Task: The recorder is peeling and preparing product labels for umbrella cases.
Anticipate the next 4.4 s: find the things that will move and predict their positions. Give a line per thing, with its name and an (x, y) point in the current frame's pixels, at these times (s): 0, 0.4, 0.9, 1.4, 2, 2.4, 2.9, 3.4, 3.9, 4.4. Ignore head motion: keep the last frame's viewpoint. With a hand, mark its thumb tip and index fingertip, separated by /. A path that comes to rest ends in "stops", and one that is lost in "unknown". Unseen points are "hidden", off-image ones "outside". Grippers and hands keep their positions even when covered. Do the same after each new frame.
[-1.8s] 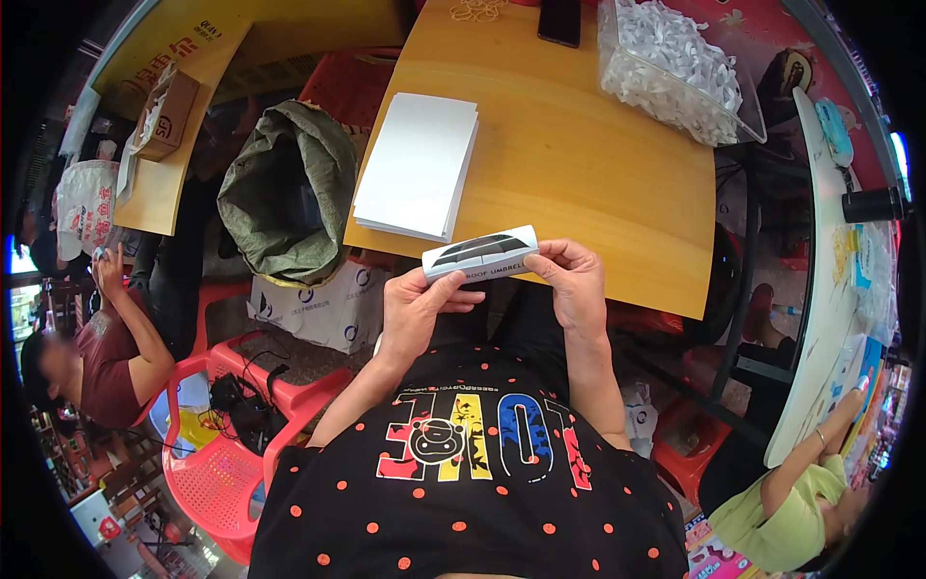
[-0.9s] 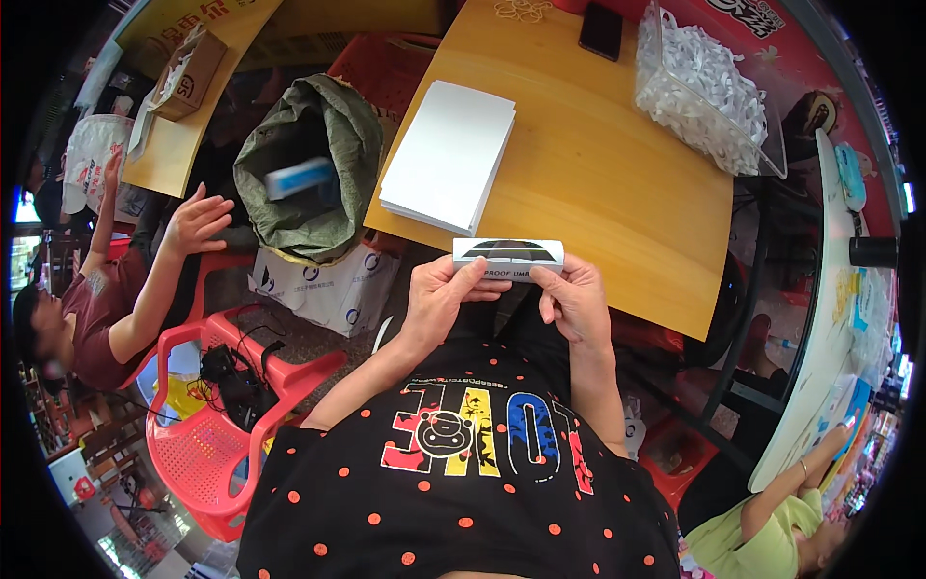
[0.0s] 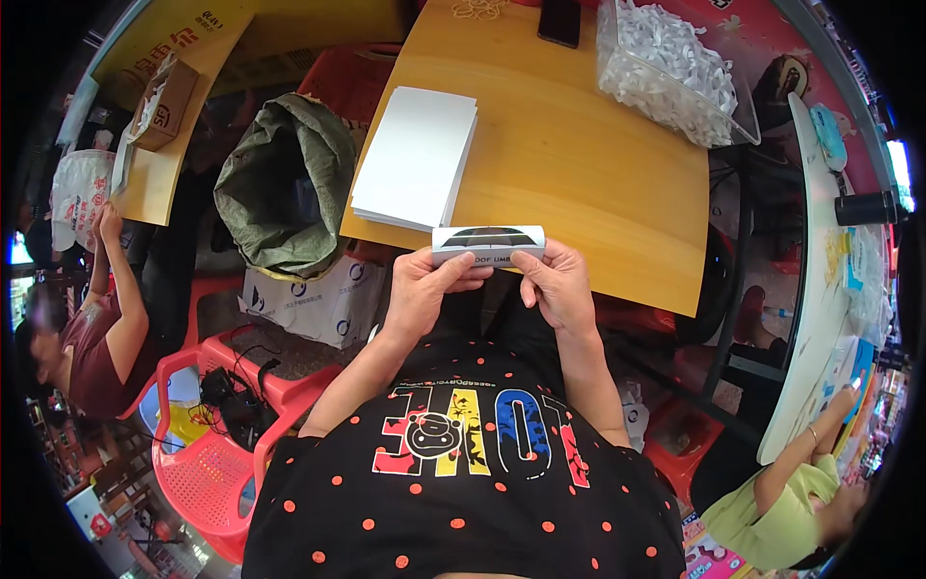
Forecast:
printed paper umbrella label: (488, 245) (485, 247) (478, 246) (473, 244) (484, 227) (493, 222) (490, 228) (489, 231) (490, 243) (489, 243)
left hand: (465, 255)/(477, 249) (462, 255)/(472, 251) (456, 253)/(469, 251) (451, 250)/(465, 247) (472, 250)/(479, 236) (487, 248)/(494, 233) (481, 252)/(487, 237) (483, 260)/(483, 240) (480, 267)/(482, 250) (479, 272)/(480, 255)
right hand: (520, 255)/(512, 246) (515, 258)/(508, 248) (506, 262)/(500, 245) (506, 255)/(503, 240) (534, 257)/(540, 255) (539, 255)/(541, 248) (539, 252)/(546, 252) (544, 255)/(555, 247) (546, 254)/(540, 253) (551, 262)/(548, 269)

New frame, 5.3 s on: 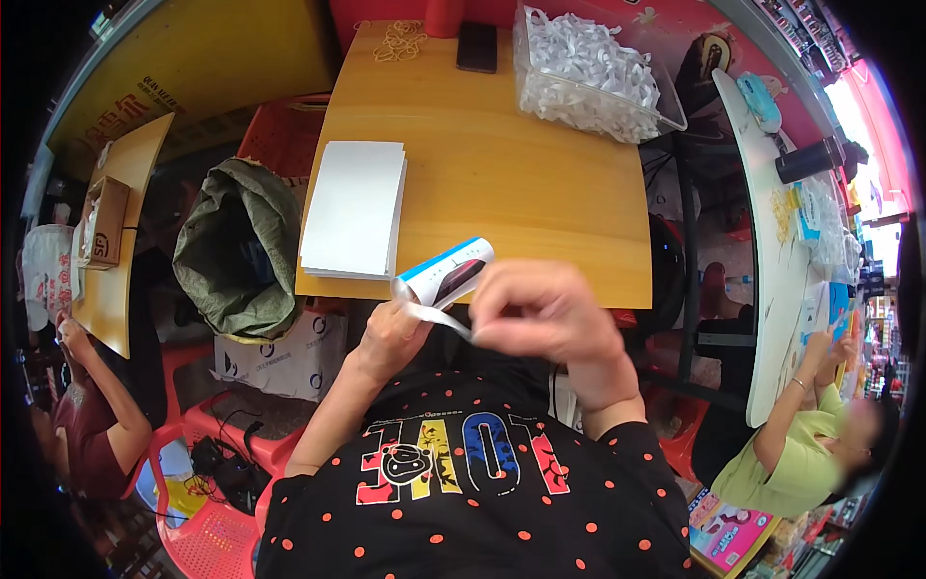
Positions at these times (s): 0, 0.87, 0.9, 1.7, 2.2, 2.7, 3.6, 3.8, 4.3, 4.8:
printed paper umbrella label: (444, 274) (424, 257) (426, 258) (434, 264) (435, 262) (381, 311) hidden hidden hidden hidden
printed paper umbrella label: (353, 206) (353, 206) (353, 206) (353, 206) (353, 206) (353, 206) (342, 229) (358, 316) (408, 308) (424, 283)
left hand: (436, 310)/(437, 288) (390, 263)/(407, 260) (393, 265)/(410, 261) (424, 275)/(424, 267) (416, 271)/(422, 271) (339, 332)/(344, 336) (286, 314)/(313, 312) (292, 292)/(328, 276) (397, 343)/(409, 331) (370, 312)/(380, 300)
right hand: (488, 325)/(495, 320) (480, 258)/(487, 251) (479, 258)/(487, 252) (460, 268)/(457, 253) (472, 257)/(463, 255) (429, 300)/(433, 311) (387, 274)/(377, 264) (415, 348)/(402, 344) (459, 287)/(451, 286) (471, 273)/(469, 269)

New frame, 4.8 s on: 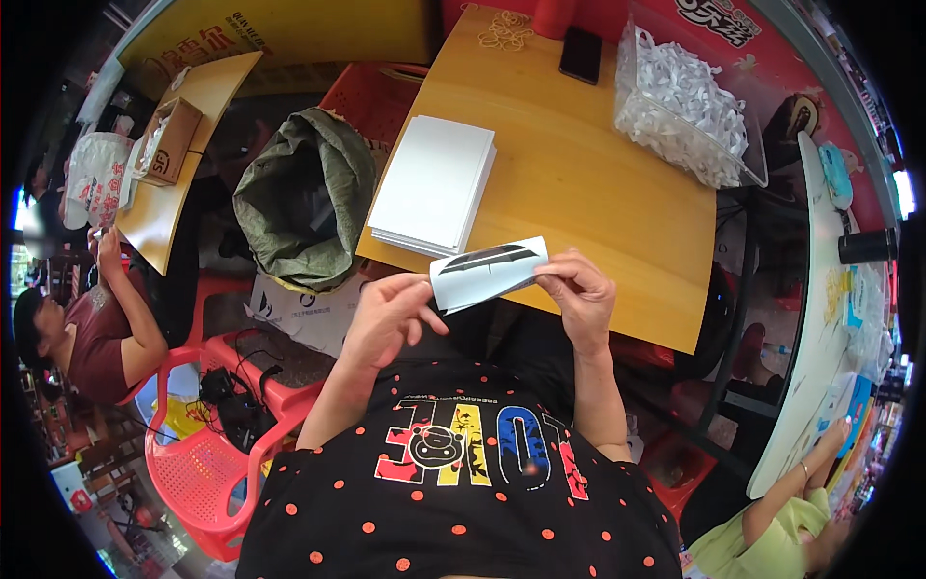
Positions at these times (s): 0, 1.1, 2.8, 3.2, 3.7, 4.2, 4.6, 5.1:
printed paper umbrella label: (489, 274) (489, 265) (488, 258) (489, 253) (485, 257) (492, 269) (494, 271) (502, 267)
left hand: (429, 289)/(442, 279) (455, 282)/(470, 272) (476, 282)/(480, 263) (479, 280)/(485, 261) (475, 286)/(478, 270) (483, 299)/(482, 279) (484, 301)/(483, 282) (489, 305)/(495, 285)
right hand: (539, 276)/(538, 271) (533, 267)/(537, 257) (535, 283)/(538, 276) (537, 276)/(539, 269) (545, 276)/(553, 264) (541, 280)/(540, 278) (542, 280)/(541, 285) (557, 379)/(568, 374)

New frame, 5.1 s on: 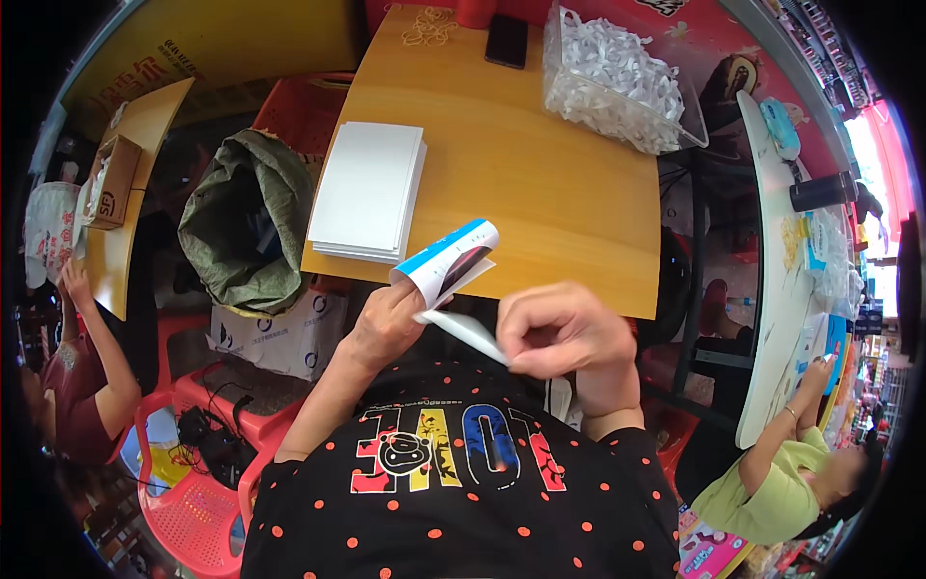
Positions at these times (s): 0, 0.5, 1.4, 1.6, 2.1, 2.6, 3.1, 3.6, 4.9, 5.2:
printed paper umbrella label: (446, 262) (421, 258) (427, 252) (428, 253) (436, 253) (443, 260) (286, 286) hidden hidden hidden
printed paper umbrella label: (366, 187) (366, 187) (366, 187) (366, 187) (366, 187) (366, 187) (366, 187) (365, 197) (410, 293) (413, 274)
white adhesive backing strip: (463, 331) (636, 43) hidden hidden hidden hidden hidden hidden hidden hidden
left hand: (438, 302)/(440, 281) (382, 261)/(404, 255) (391, 256)/(413, 250) (394, 260)/(414, 253) (430, 268)/(425, 255) (396, 266)/(414, 272) (255, 312)/(263, 323) (281, 282)/(273, 271) (377, 320)/(395, 313) (369, 303)/(381, 295)
right hand: (514, 366)/(524, 359) (626, 60)/(627, 55) (486, 254)/(492, 257) (487, 251)/(492, 246) (457, 259)/(459, 241) (491, 257)/(476, 261) (416, 266)/(402, 273) (401, 254)/(394, 241) (449, 266)/(445, 264) (464, 260)/(462, 257)

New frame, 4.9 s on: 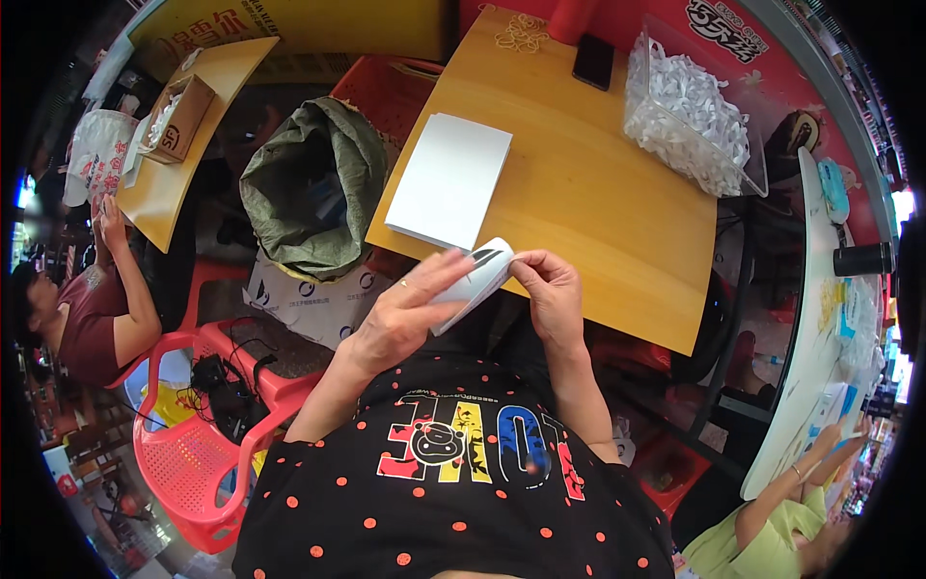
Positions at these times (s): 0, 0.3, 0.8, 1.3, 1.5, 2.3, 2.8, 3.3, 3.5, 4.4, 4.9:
printed paper umbrella label: (473, 284) (478, 266) (488, 262) (479, 262) (476, 264) (469, 268) (474, 269) (466, 269) (458, 263) (491, 219) (494, 233)
left hand: (438, 303)/(458, 298) (431, 285)/(444, 280) (453, 286)/(473, 276) (449, 280)/(463, 276) (445, 276)/(461, 272) (436, 264)/(454, 259) (453, 275)/(464, 269) (453, 277)/(458, 269) (446, 276)/(453, 266) (484, 248)/(488, 230) (485, 258)/(485, 240)
right hand: (515, 265)/(512, 262) (531, 262)/(530, 258) (537, 255)/(539, 252) (528, 257)/(533, 239) (523, 259)/(524, 239) (515, 265)/(508, 260) (516, 267)/(512, 261) (508, 267)/(506, 259) (505, 275)/(510, 256) (542, 256)/(550, 253) (545, 259)/(551, 252)

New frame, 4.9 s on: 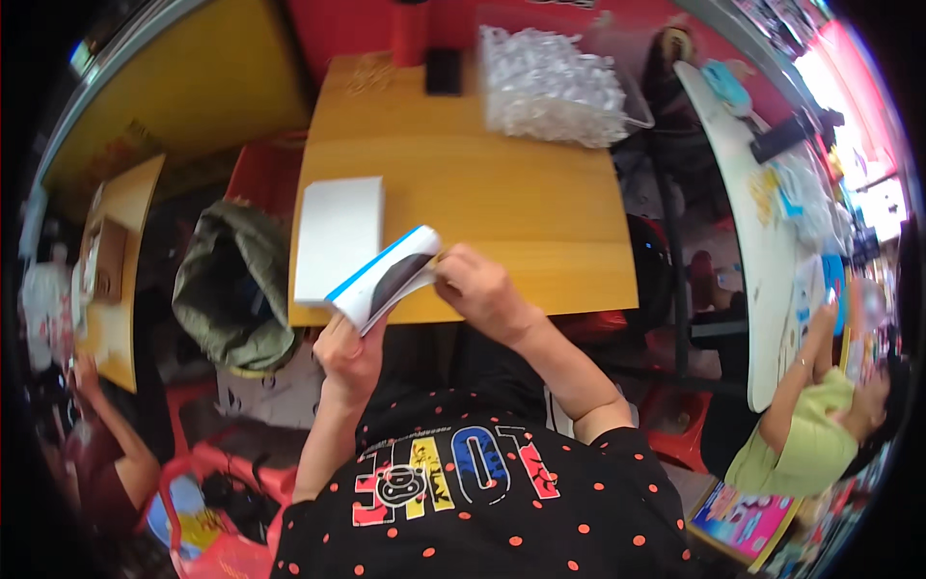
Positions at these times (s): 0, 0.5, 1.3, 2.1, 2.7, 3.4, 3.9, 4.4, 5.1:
printed paper umbrella label: (385, 278) (390, 287) (388, 290) (388, 275) (374, 275) (392, 278) (406, 276) (350, 323) hidden
printed paper umbrella label: (339, 236) (339, 236) (339, 236) (339, 236) (339, 236) (339, 236) (339, 236) (339, 236) (337, 259)
white adhesive backing strip: hidden hidden (419, 297) (530, 23) hidden hidden hidden hidden hidden
left hand: (385, 304)/(376, 289) (380, 317)/(375, 298) (382, 318)/(380, 301) (375, 292)/(378, 281) (357, 285)/(365, 276) (391, 289)/(388, 279) (374, 287)/(391, 285) (309, 344)/(318, 351) (279, 336)/(281, 324)
right hand: (440, 283)/(441, 275) (442, 278)/(441, 274) (449, 303)/(452, 298) (559, 62)/(562, 53) (422, 268)/(430, 261) (415, 278)/(415, 259) (443, 257)/(432, 260) (402, 295)/(403, 310) (379, 300)/(364, 289)

